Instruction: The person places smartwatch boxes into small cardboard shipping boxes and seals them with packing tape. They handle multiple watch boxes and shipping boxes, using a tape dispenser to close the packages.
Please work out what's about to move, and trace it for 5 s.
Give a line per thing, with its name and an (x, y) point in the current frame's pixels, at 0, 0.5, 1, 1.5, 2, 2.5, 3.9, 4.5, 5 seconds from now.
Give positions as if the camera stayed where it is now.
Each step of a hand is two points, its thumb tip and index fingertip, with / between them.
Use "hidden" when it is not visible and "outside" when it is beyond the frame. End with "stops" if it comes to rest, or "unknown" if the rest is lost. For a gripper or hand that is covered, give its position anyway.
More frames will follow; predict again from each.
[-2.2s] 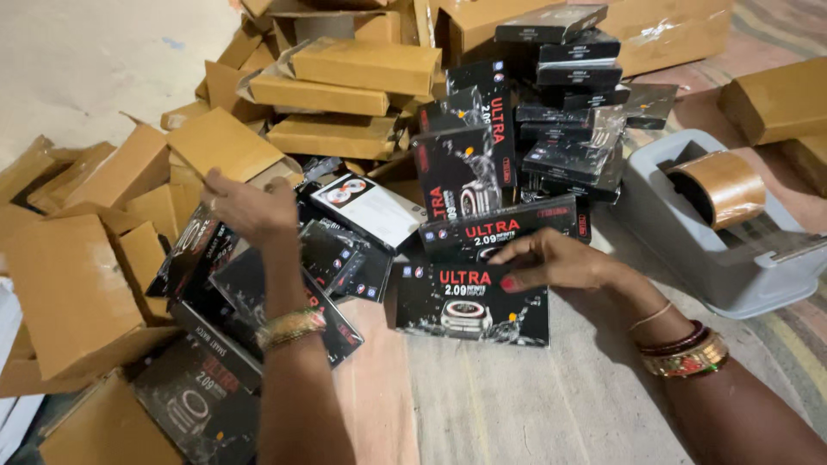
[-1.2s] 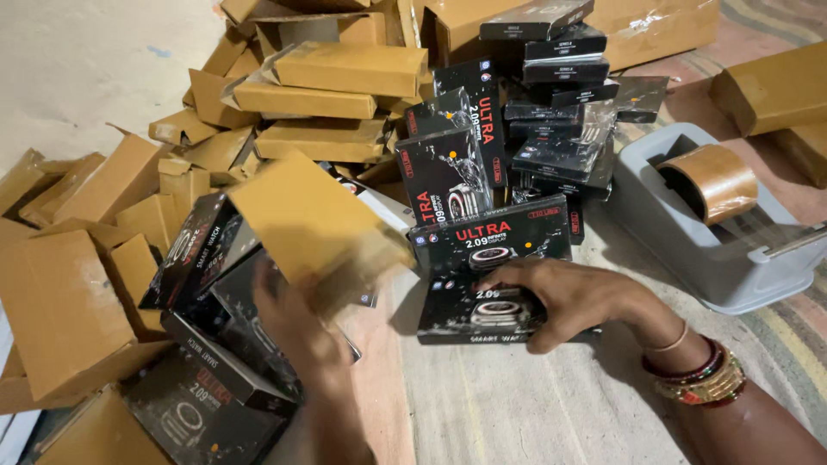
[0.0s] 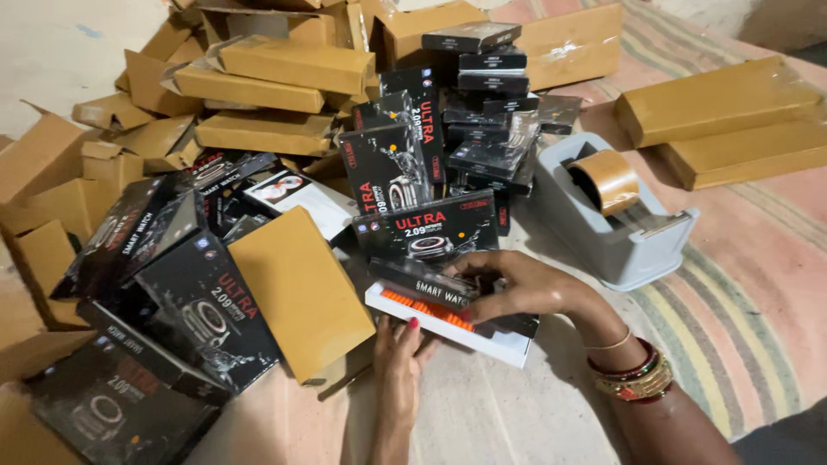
black ULTRA smartwatch box lid: (452, 289) (501, 251) (507, 269) (491, 256) (467, 287) stops
white plastic watch box tray: (446, 325) (426, 332) (426, 289) (367, 393) (363, 376) (377, 364) (362, 362) stops
silver smartwatch body: hidden (482, 343) (463, 345) (445, 346) (444, 348) (460, 314) (421, 370) (422, 375) (424, 379)
long orange watch strap: (426, 307) (401, 329) (406, 311) (411, 294) (411, 294) (411, 294) (402, 290) (329, 364) (354, 369)
white paper instruction leaflet: hidden (417, 300) (400, 300) (380, 300) stops
left hand: (412, 325)/(407, 303) (374, 317)/(411, 284) (454, 263)/(360, 241) (309, 388)/(376, 326) (319, 372)/(349, 317) (322, 348)/(370, 304) (320, 370)/(345, 311) (307, 365)/(342, 310) (306, 365)/(338, 310)
right hand: (468, 322)/(445, 279) (529, 275)/(492, 234) (528, 305)/(495, 247) (525, 307)/(510, 233) (445, 374)/(442, 330) (468, 299)/(444, 300) (423, 315)/(423, 281) (368, 387)/(368, 374) (390, 345)/(387, 328)

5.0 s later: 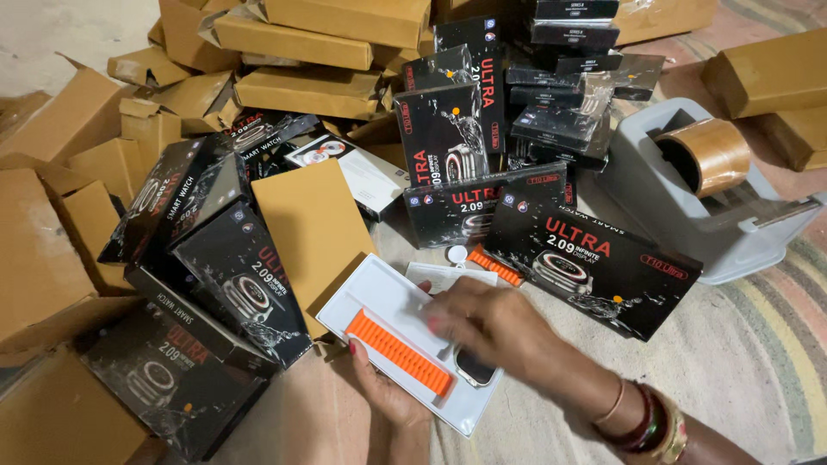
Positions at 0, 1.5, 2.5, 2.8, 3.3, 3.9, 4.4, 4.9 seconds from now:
black ULTRA smartwatch box lid: (589, 261) (589, 261) (589, 261) (589, 261) (589, 261) (589, 261) (563, 263) (552, 312)
orange watch strap with buckle: (495, 266) (400, 346) (405, 349) stops
white charging cable: (456, 256) (459, 253) (411, 322) (421, 315) (420, 314) hidden hidden hidden
white paper instruction leaflet: (451, 279) (451, 279) (451, 279) (447, 294) (441, 242) (408, 324) stops
right hand: (441, 329)/(438, 310) (482, 273)/(470, 250) (429, 317)/(423, 272) (456, 278)/(460, 261) (469, 269)/(469, 248) (483, 317)/(478, 282) (592, 274)/(588, 229) (553, 351)/(550, 259)

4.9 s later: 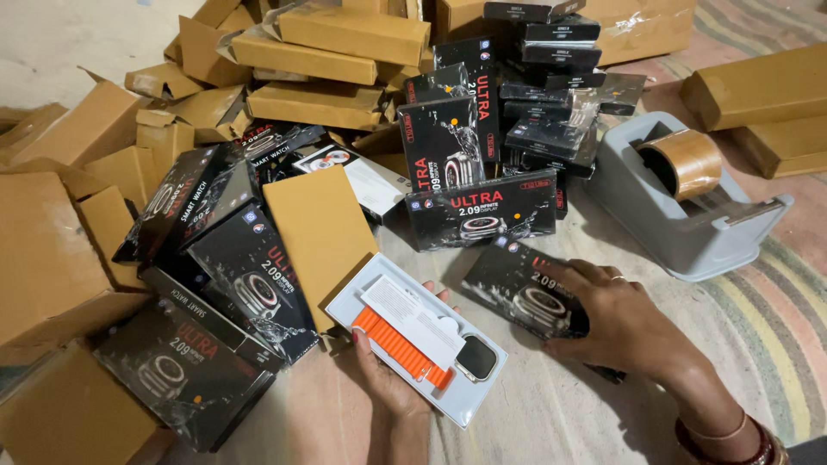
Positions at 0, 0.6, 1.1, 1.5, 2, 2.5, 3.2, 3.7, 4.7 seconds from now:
small brown cardboard shipping box: (322, 245) (322, 245) (322, 245) (322, 245) (361, 265) (474, 324) (476, 336) (467, 334) (449, 339)
black ULTRA smartwatch box lid: (548, 305) (412, 334) (411, 336) (528, 281) (584, 258) (658, 234) (694, 242) (665, 288) (598, 282)
left hand: (353, 334)/(393, 282) (347, 343)/(379, 300) (391, 327)/(389, 298) (379, 314)/(377, 290) (390, 318)/(451, 264) (573, 383)/(538, 259) (586, 362)/(534, 272) (588, 379)/(532, 261) (538, 365)/(509, 256)
right hand: (550, 350)/(546, 263) (418, 393)/(431, 300) (430, 424)/(423, 313) (534, 268)/(515, 273) (602, 254)/(577, 251) (680, 250)/(654, 235) (659, 267)/(701, 257) (635, 297)/(697, 269) (618, 294)/(652, 269)

